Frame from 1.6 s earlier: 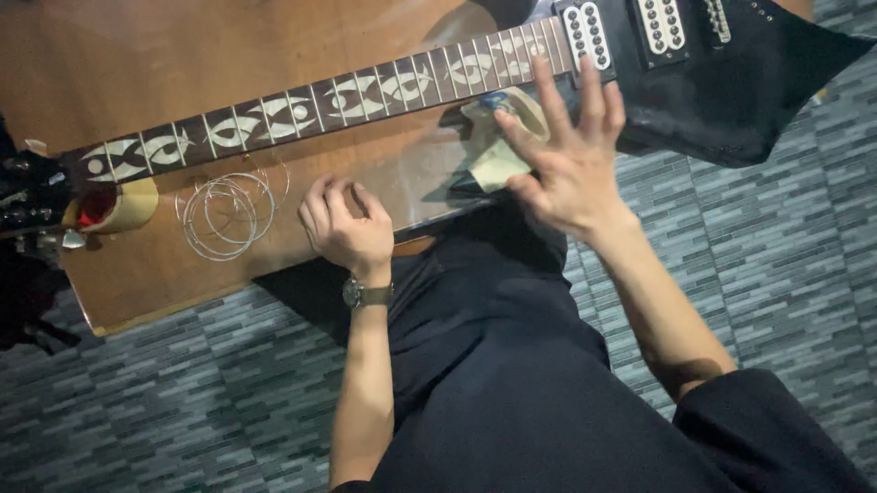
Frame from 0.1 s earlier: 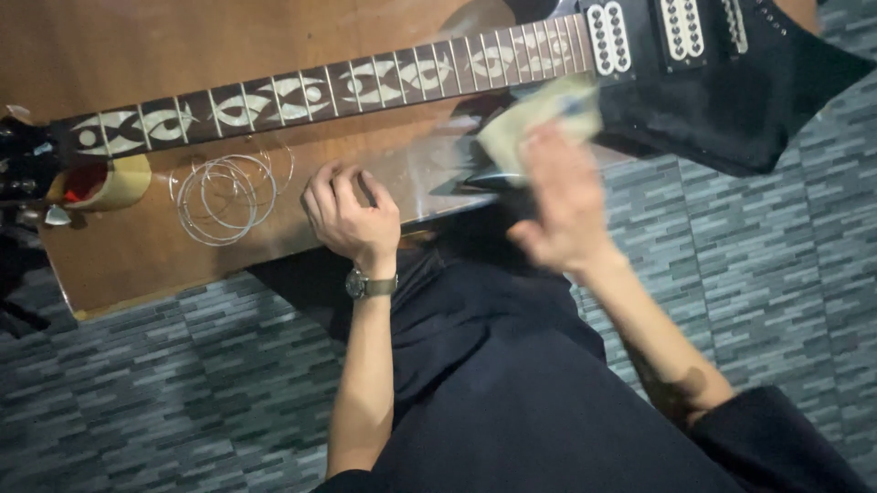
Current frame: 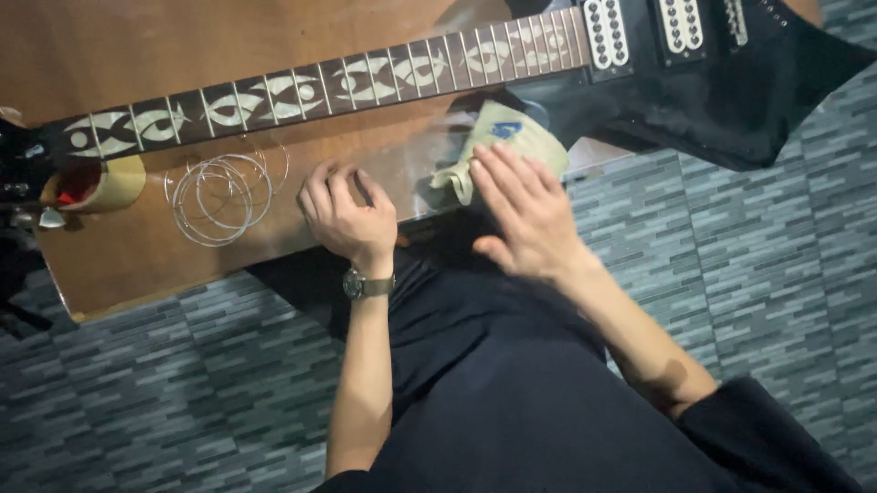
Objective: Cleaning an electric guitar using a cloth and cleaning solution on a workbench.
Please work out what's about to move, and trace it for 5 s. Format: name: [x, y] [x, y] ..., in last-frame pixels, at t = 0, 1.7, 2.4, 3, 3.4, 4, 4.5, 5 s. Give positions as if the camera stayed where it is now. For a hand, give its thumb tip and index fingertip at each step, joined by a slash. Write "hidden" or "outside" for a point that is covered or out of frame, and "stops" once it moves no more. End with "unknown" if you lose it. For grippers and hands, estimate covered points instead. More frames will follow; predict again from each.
yellow-green cleaning cloth: [502, 151] outside stops
light blue polishing cloth: hidden outside [583, 110] [594, 80] [605, 87] [752, 108] [743, 104] [718, 105]
left hand: [354, 175]/[354, 169] [534, 96]/outside [542, 119]/[546, 121] [214, 136]/[224, 128] [215, 126]/[215, 123] [214, 123]/[206, 115] [215, 127]/[214, 125] [210, 133]/[230, 120]
right hand: [471, 256]/[470, 165] outside [592, 179]/[614, 145] [572, 110]/[634, 51] [570, 125]/[623, 61] [735, 120]/[785, 99] [764, 86]/[816, 70] [700, 106]/[761, 63]

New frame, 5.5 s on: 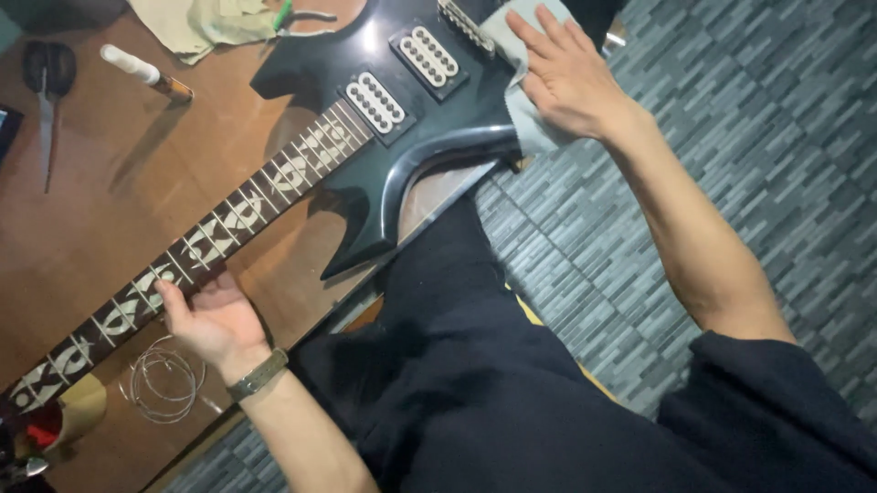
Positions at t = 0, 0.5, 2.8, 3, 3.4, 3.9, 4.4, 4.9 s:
light blue polishing cloth: [534, 71] [537, 50] [502, 1] [484, 6] outside [519, 27] outside [580, 15]
left hand: [162, 283]/[177, 261] [165, 282]/[171, 265] [164, 285]/[184, 282] [164, 286]/[182, 275] [165, 285]/[184, 277] [165, 285]/[182, 277] [167, 285]/[189, 280] [166, 282]/[182, 271]
right hand: [517, 70]/[505, 34] [533, 52]/[515, 17] outside [481, 15]/[477, 7] [496, 23]/[473, 0] [522, 38]/outside [486, 21]/outside [578, 16]/outside

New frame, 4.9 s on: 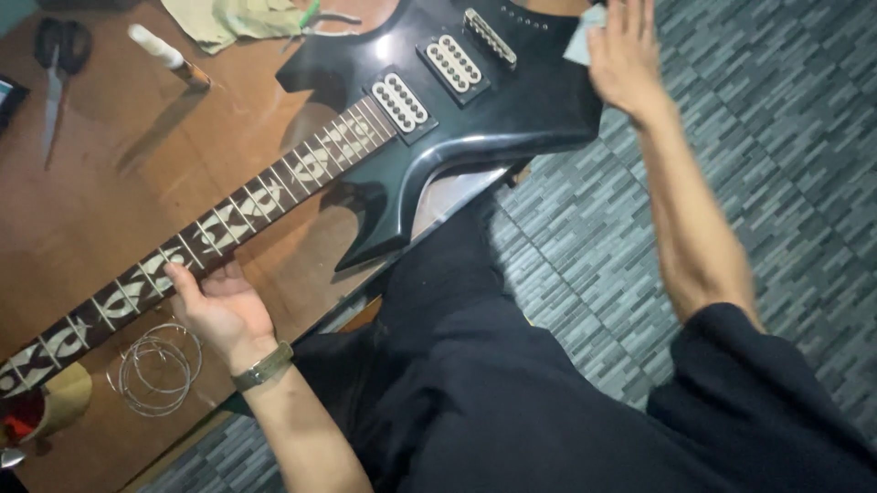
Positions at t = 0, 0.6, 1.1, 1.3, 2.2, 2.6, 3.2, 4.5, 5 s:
light blue polishing cloth: [589, 36] [551, 90] [557, 85] [567, 54] [442, 107] [393, 74] [257, 77] [402, 12] outside
left hand: [168, 264]/[185, 254] [161, 264]/[183, 258] [158, 265]/[180, 256] [162, 267]/[176, 255] [160, 268]/[174, 256] [158, 269]/[167, 252] [164, 273]/[175, 257] [162, 272]/[173, 256] [164, 270]/[167, 251]
right hand: [588, 36]/outside [514, 143]/[532, 87] [551, 130]/[548, 104] [533, 101]/[551, 52] [413, 181]/[418, 100] [371, 151]/[381, 67] [282, 93]/[266, 80] [403, 40]/outside outside/[462, 10]

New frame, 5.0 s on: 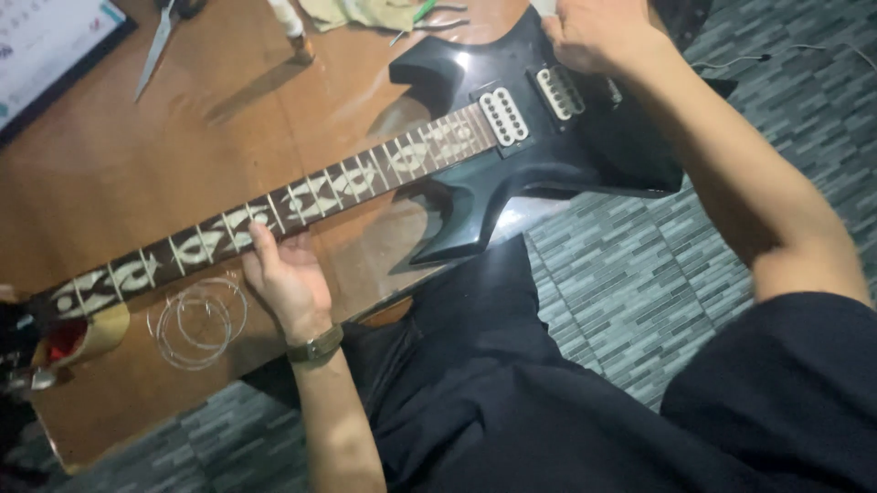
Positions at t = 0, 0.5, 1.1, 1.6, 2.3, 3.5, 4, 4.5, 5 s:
light blue polishing cloth: [548, 8] [519, 24] [480, 63] [461, 134] [550, 48] outside [531, 3] [584, 30] outside
left hand: [253, 227]/[254, 208] [254, 228]/[259, 216] [265, 281]/[261, 279] [456, 165]/[463, 107] unknown
right hand: [557, 28]/[572, 43] [550, 60]/[518, 53] [514, 69]/[500, 78] [450, 109]/[454, 115] [582, 42]/outside [569, 19]/[575, 10] [548, 28]/[527, 7] [605, 12]/[602, 15] [594, 9]/outside

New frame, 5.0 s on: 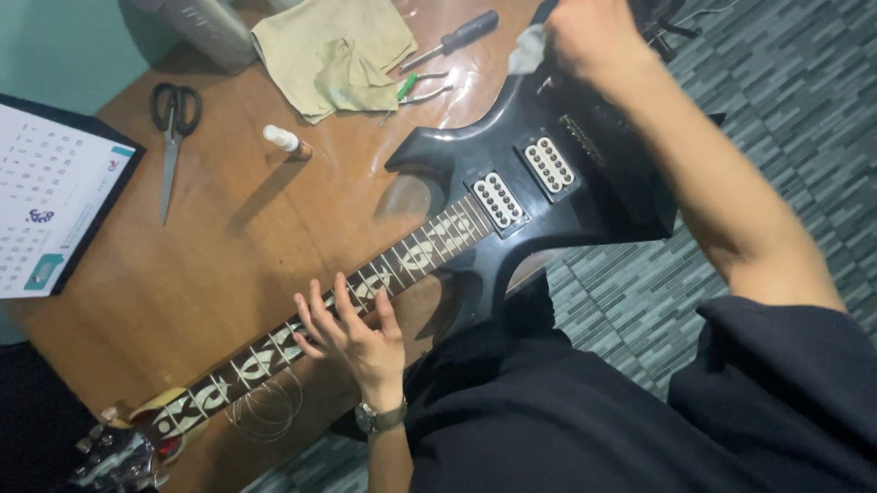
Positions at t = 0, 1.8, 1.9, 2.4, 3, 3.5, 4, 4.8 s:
light blue polishing cloth: [530, 51] [604, 25] [602, 25] [593, 20] [552, 26] [549, 39] outside [516, 74]
right hand: [562, 60]/[557, 50] [622, 30]/[623, 41] [622, 30]/[623, 41] [617, 13]/[613, 15] [561, 24]/[564, 26] [564, 48]/[553, 36] [594, 17]/outside [539, 94]/[534, 97]

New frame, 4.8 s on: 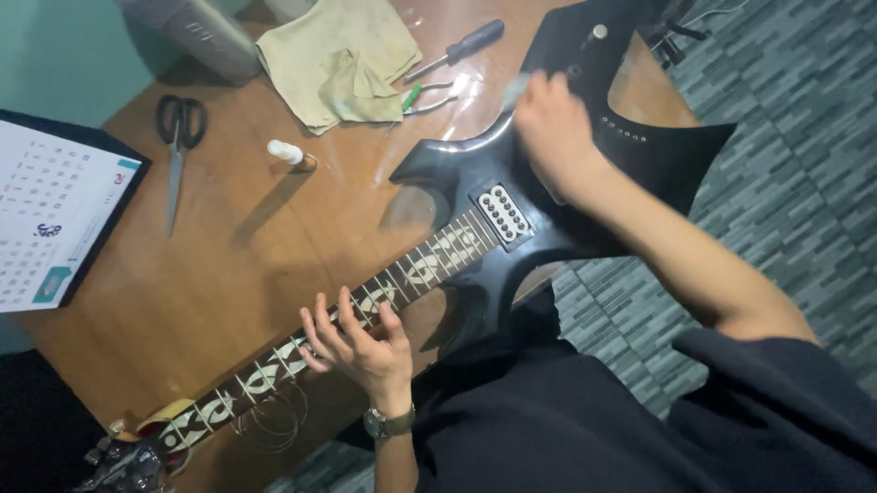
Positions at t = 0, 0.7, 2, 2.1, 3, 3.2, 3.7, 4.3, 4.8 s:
light blue polishing cloth: [518, 90] [588, 87] [571, 92] [538, 127] [561, 125] [547, 126] [545, 123] [552, 130] [572, 141]
right hand: [541, 110]/[536, 113] [623, 95]/[611, 87] [573, 114]/[589, 107] [558, 145]/[552, 134] [563, 157]/[569, 157] [559, 130]/[558, 126] [549, 117]/[546, 117] [575, 142]/[573, 143] [584, 144]/[570, 150]

